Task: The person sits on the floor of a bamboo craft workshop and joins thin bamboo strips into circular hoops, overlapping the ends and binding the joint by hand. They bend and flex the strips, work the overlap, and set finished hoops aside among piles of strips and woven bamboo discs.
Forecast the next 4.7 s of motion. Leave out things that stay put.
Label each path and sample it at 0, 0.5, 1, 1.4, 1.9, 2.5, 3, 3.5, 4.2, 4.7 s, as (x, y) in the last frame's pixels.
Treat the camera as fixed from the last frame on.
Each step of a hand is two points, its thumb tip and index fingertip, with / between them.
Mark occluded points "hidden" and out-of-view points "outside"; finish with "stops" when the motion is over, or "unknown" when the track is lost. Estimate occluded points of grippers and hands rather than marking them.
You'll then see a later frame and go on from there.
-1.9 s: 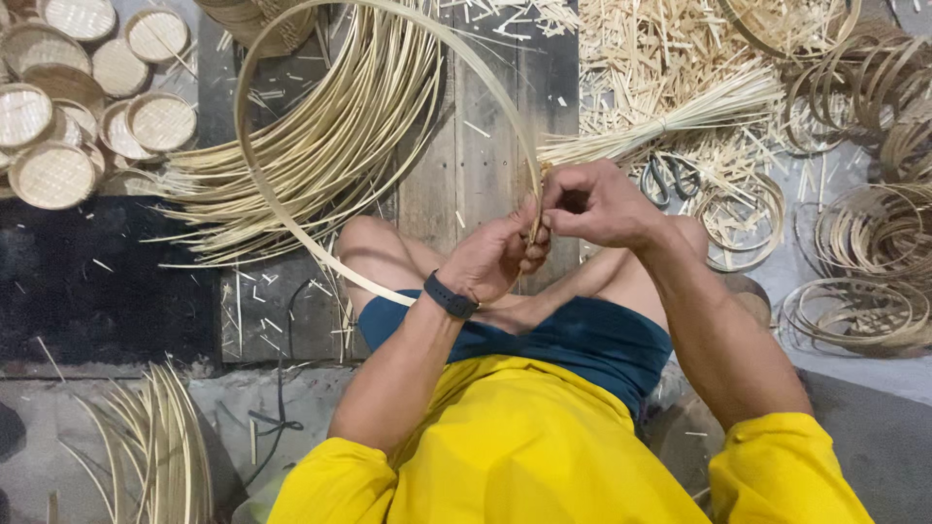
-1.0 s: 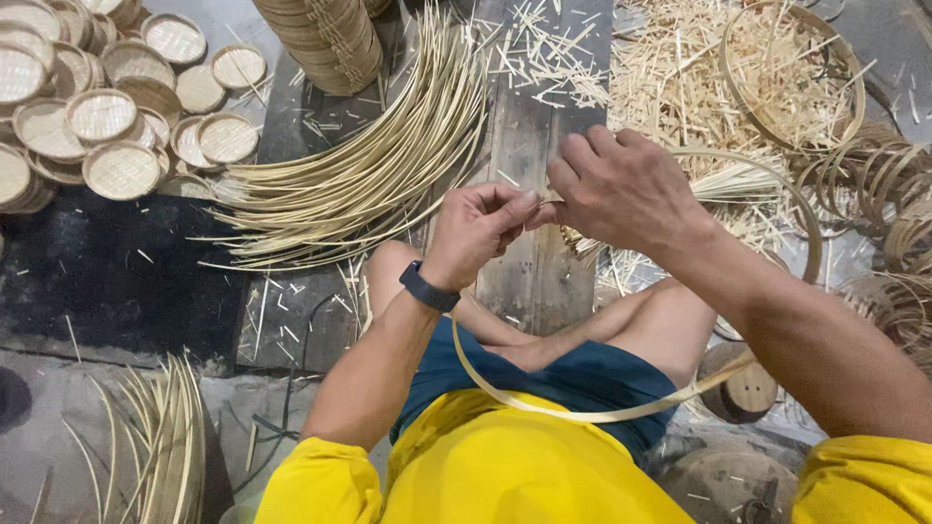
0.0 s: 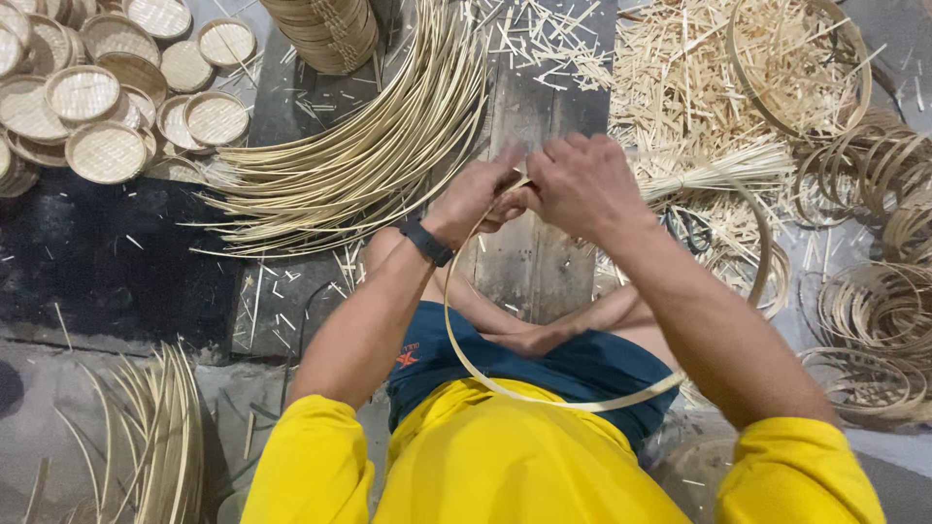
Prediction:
large bamboo hoop: (609, 284) (590, 284) (577, 257) (557, 155) (676, 229) (644, 298) (553, 150) (561, 166) (553, 121) (563, 107)
left hand: (512, 138)/(501, 204) (470, 177)/(460, 214) (442, 169)/(441, 201) (377, 167)/(406, 175) (507, 181)/(530, 195) (520, 133)/(522, 207) (380, 125)/(400, 155) (408, 106)/(417, 137) (391, 119)/(412, 149) (394, 113)/(415, 149)
right hand: (513, 198)/(556, 179) (571, 162)/(618, 187) (626, 131)/(622, 139) (702, 154)/(696, 140) (645, 103)/(706, 98) (538, 202)/(575, 196) (738, 155)/(692, 168) (735, 161)/(691, 177) (655, 238)/(617, 270) (653, 245)/(605, 239)

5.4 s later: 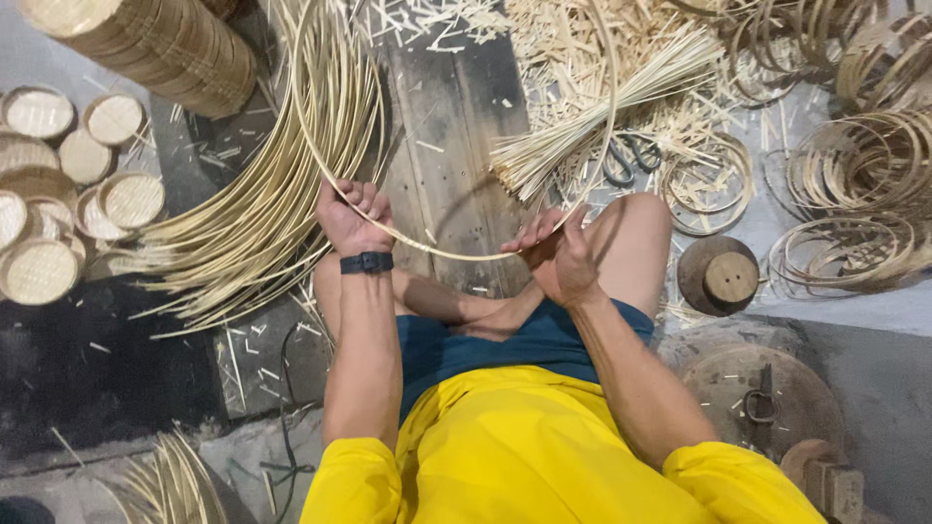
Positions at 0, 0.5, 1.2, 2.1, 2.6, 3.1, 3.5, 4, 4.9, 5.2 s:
large bamboo hoop: (453, 90) (519, 57) outside hidden hidden (641, 22) (493, 143) (498, 202) (512, 214) (494, 223)
left hand: (319, 161)/(338, 182) (343, 174)/(381, 167) (406, 232)/(418, 235) unknown
right hand: (583, 202)/(543, 231) (624, 166)/(605, 167) (784, 246)/(757, 246) outside outside (740, 185)/(720, 184) (610, 126)/(661, 58) (544, 185)/(546, 146) (549, 219)/(544, 183) (537, 228)/(534, 192)

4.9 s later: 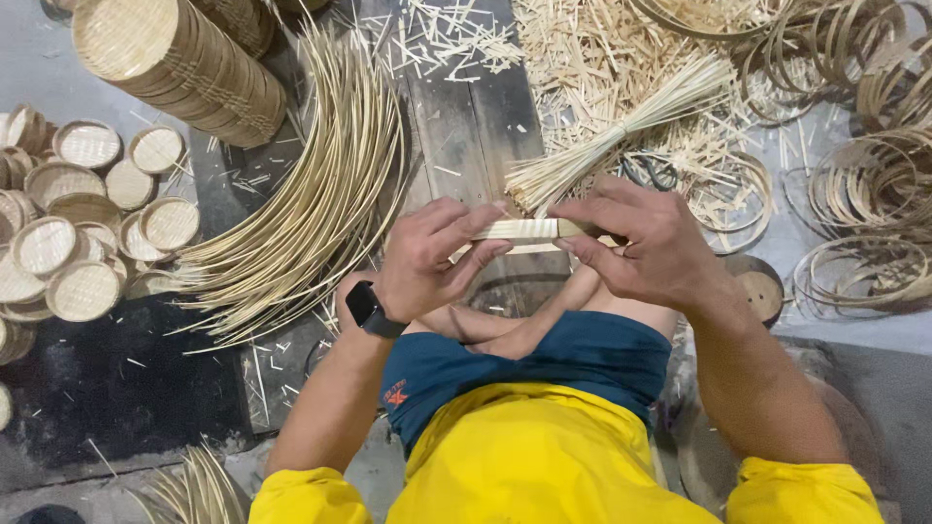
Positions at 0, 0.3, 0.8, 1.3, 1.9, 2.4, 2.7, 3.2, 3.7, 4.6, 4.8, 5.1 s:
large bamboo hoop: (527, 237) (510, 246) (517, 200) (623, 141) (899, 210) (856, 229) stops
long flat bamboo strip: hidden hidden hidden hidden hidden hidden hidden (458, 219) (602, 145) (620, 130) (582, 157) (570, 158)
left hand: (505, 247)/(503, 204) (489, 254)/(481, 228) (374, 216)/(377, 205) (394, 183)/(390, 162) (310, 269)/(284, 254) (293, 267)/(279, 277) (292, 282)/(283, 277) (324, 325)/(323, 312) (397, 282)/(394, 269) (336, 249)/(323, 241) (326, 231)/(318, 227) (335, 233)/(330, 226)
right hand: (562, 244)/(556, 209) (550, 253)/(547, 218) (616, 182)/(653, 130) (772, 244)/(759, 241) (818, 274)/(803, 274) (655, 290)/(660, 283) (666, 283)/(671, 283) (583, 213)/(568, 198) (580, 232)/(569, 242) (619, 267)/(608, 294) (592, 270)/(585, 293) (582, 274)/(576, 298)

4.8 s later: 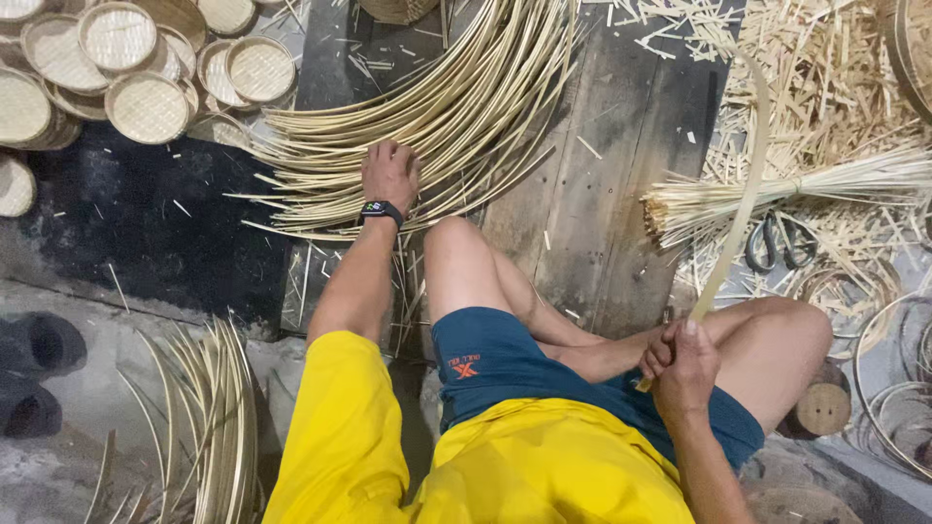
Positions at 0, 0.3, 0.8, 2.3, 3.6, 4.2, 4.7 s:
long flat bamboo strip: (747, 204) (732, 197) (819, 165) (784, 203) outside outside outside
long flat bamboo strip: hidden (480, 104) (498, 72) (467, 96) (729, 222) (726, 236) (740, 232)
left hand: (425, 153)/(418, 145) (432, 158)/(428, 147) (458, 202)/(464, 204) (452, 318)/(485, 252) (842, 291)/(875, 252) (830, 314)/(885, 281) (840, 312)/(872, 285)
right hand: (692, 322)/(670, 338) (679, 320)/(658, 338) (713, 306)/(680, 321) (671, 268)/(656, 254) outside outside outside

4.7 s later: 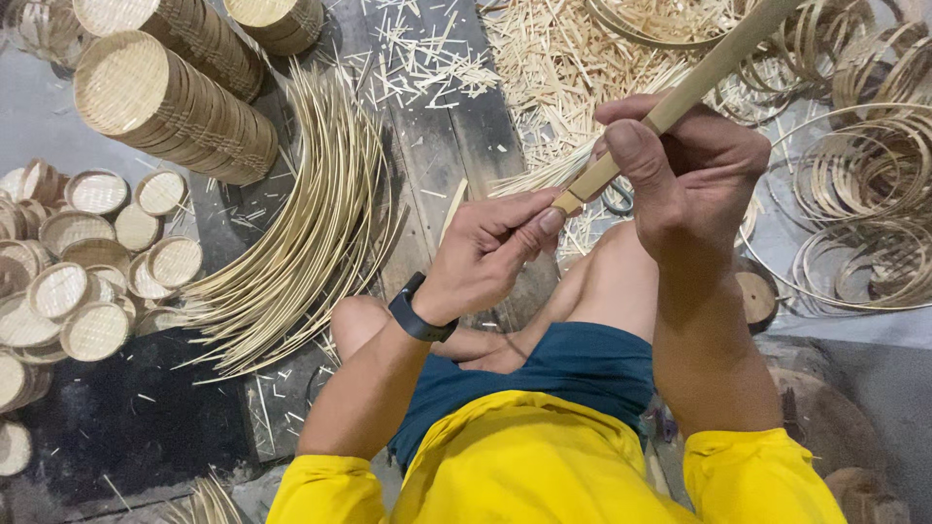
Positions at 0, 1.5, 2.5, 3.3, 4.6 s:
long flat bamboo strip: (721, 61) (436, 80) (687, 46) (578, 16) (512, 28)
long flat bamboo strip: (456, 204) hidden (394, 251) (286, 291) (206, 139)
thin pale binding strip: hidden (479, 236) (517, 175) (483, 153) (455, 187)
left hand: (551, 220)/(569, 190) (422, 225)/(434, 207) (516, 221)/(529, 196) (469, 151)/(478, 150) (434, 183)/(442, 184)
right hand: (617, 124)/(607, 121) (511, 244)/(504, 226) (504, 143)/(517, 145) (550, 170)/(546, 183) (487, 211)/(479, 221)

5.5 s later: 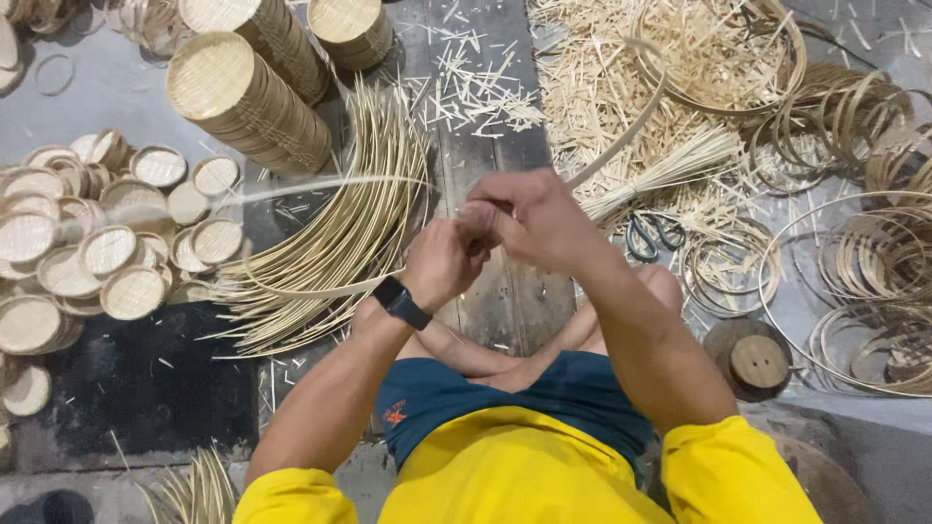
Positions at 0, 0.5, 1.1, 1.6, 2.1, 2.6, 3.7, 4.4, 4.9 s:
long flat bamboo strip: (641, 119) (643, 201) (542, 123) (593, 157) (651, 197) (664, 120) (547, 107) (549, 120) (571, 119)
long flat bamboo strip: (284, 189) (357, 324) (393, 356) (403, 175) (192, 160) (206, 371) (331, 431) (358, 376) (360, 359)
thin pale binding strip: (478, 218) (525, 266) (478, 216) (439, 204) (400, 192) (450, 192) (510, 202) (498, 204) (534, 187)
left hand: (488, 236)/(498, 231) (507, 276)/(508, 283) (462, 218)/(478, 206) (369, 84)/(344, 46) (412, 195)/(419, 191) (470, 231)/(464, 234) (514, 210)/(520, 204) (517, 206)/(522, 228) (523, 221)/(530, 251)
right hand: (473, 219)/(472, 212) (458, 189)/(466, 212) (488, 239)/(485, 240) (466, 141)/(437, 111) (408, 170)/(413, 178) (466, 213)/(470, 208) (522, 218)/(530, 218) (528, 231)/(529, 231) (523, 189)/(522, 198)

